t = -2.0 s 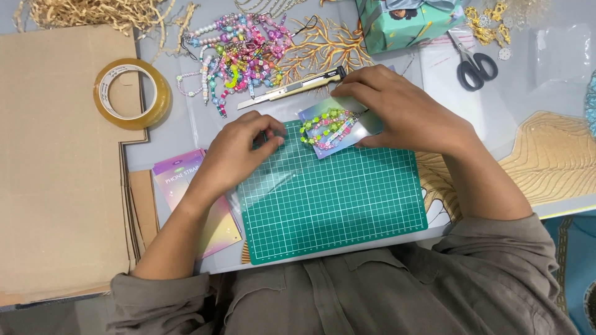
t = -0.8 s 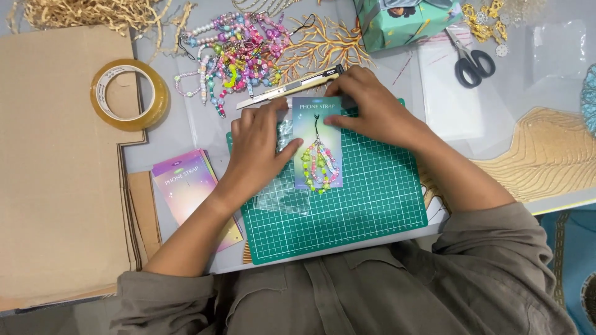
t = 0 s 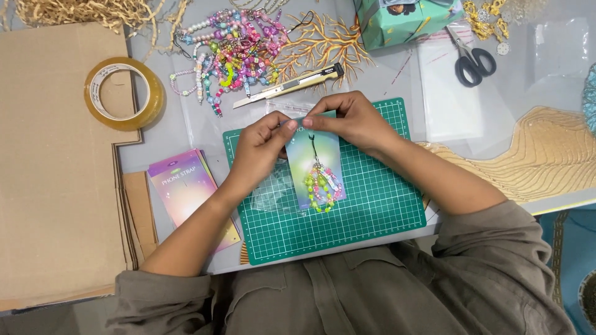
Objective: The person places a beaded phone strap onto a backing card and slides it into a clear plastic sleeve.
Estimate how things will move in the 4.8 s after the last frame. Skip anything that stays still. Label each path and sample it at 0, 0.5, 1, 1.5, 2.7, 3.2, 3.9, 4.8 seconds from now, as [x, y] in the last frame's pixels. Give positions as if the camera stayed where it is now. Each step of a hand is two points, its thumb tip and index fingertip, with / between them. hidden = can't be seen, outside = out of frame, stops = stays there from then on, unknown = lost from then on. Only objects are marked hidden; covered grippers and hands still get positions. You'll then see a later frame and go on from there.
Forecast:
blue-green backing card with beaded phone strap: [315, 159] [301, 153] [299, 145] [328, 72] [342, 39] [337, 51] [332, 63] [331, 70]
clear plastic sleeve: [277, 177] [277, 177] [277, 177] [284, 166] [300, 164] [298, 169] [294, 167] [289, 166]
left hand: [291, 123]/[294, 130] [279, 114]/[284, 122] [286, 120]/[280, 108] [285, 128]/[266, 122] [296, 140]/[286, 123] [294, 139]/[282, 118] [290, 128]/[291, 124] [288, 127]/[291, 120]
right hand: [303, 121]/[305, 120] [321, 109]/[318, 116] [307, 146]/[300, 137] [341, 71]/[335, 67] [356, 43]/[360, 43] [349, 61]/[354, 49] [339, 70]/[337, 62] [337, 79]/[336, 71]

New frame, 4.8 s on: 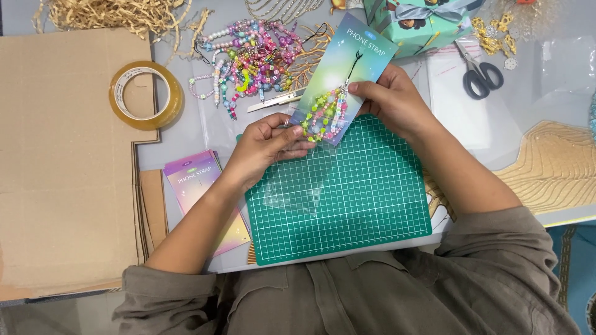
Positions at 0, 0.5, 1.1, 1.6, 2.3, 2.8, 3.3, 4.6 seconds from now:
blue-green backing card with beaded phone strap: [343, 79] [334, 89] [329, 96] [329, 90] [313, 119] [311, 133] [311, 113] [311, 115]
clear plastic sleeve: [300, 168] [307, 166] [308, 162] [308, 157] [308, 151] [310, 141] [311, 115] [313, 119]
left hand: [300, 131]/[303, 125] [309, 140]/[307, 124] [303, 135]/[307, 122] [308, 142]/[315, 126] [305, 135]/[309, 117] [301, 127]/[307, 106] [307, 150]/[310, 118] [284, 137]/[291, 134]
right hand: [349, 87]/[348, 80] [339, 96]/[342, 87] [337, 104]/[334, 83] [338, 102]/[341, 66] [341, 84]/[333, 67] [334, 90]/[334, 84] [337, 66]/[346, 61] [346, 130]/[346, 130]

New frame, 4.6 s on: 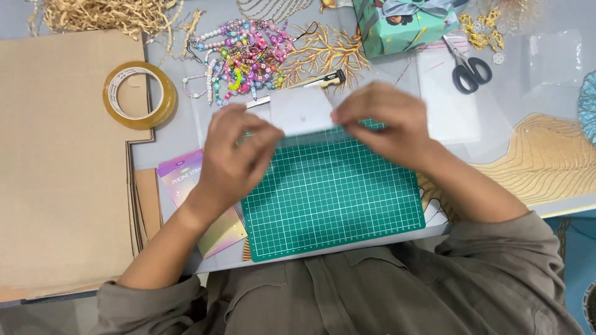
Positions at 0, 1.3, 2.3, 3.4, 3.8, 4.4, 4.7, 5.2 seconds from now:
blue-green backing card with beaded phone strap: [302, 111] [304, 124] [300, 117] [301, 134] stops
clear plastic sleeve: [303, 114] [304, 127] [300, 115] [301, 136] stops
left hand: [276, 133]/[282, 130] [299, 177]/[299, 172] [270, 77]/[267, 79] [287, 187]/[291, 184] [295, 188]/[296, 184] [293, 178]/[297, 162] [291, 176]/[303, 162] [287, 172]/[303, 154]
right hand: [336, 125]/[336, 124] [332, 170]/[334, 168] [330, 82]/[324, 53] [339, 170]/[333, 172] [332, 175]/[332, 172] [325, 184]/[316, 181] [322, 178]/[327, 170] [316, 179]/[316, 167]

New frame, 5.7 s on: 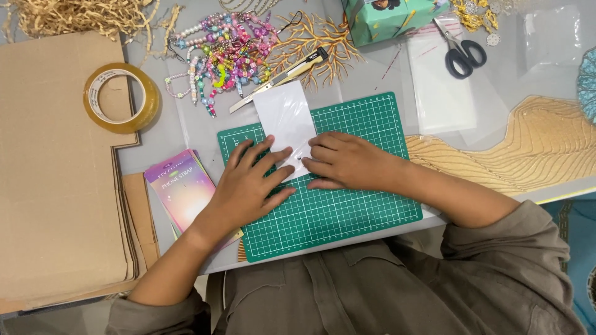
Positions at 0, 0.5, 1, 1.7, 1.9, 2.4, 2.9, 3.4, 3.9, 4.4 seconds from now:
blue-green backing card with beaded phone strap: [288, 129] [286, 133] [284, 131] [285, 130] [284, 125] [283, 152] [287, 145] [341, 122] [393, 91] [399, 87]
clear plastic sleeve: [288, 129] [286, 133] [284, 131] [285, 130] [284, 125] [283, 153] [287, 146] [342, 124] [393, 92] [399, 88]
left hand: [295, 188]/[293, 171] [297, 186]/[293, 172] [287, 179]/[289, 169] [287, 183]/[281, 183] [277, 162]/[274, 160] [262, 124]/[259, 124] [260, 113]/[256, 108] [243, 117]/[252, 113] [241, 118]/[246, 111] [280, 142]/[284, 127]
right hand: [307, 186]/[310, 163] [316, 186]/[313, 164] [311, 182]/[311, 164] [306, 180]/[311, 162] [308, 164]/[305, 156] [308, 115]/[303, 105] [302, 102]/[300, 97] [357, 85]/[358, 81] [412, 54]/[417, 55] [418, 48]/[436, 43]

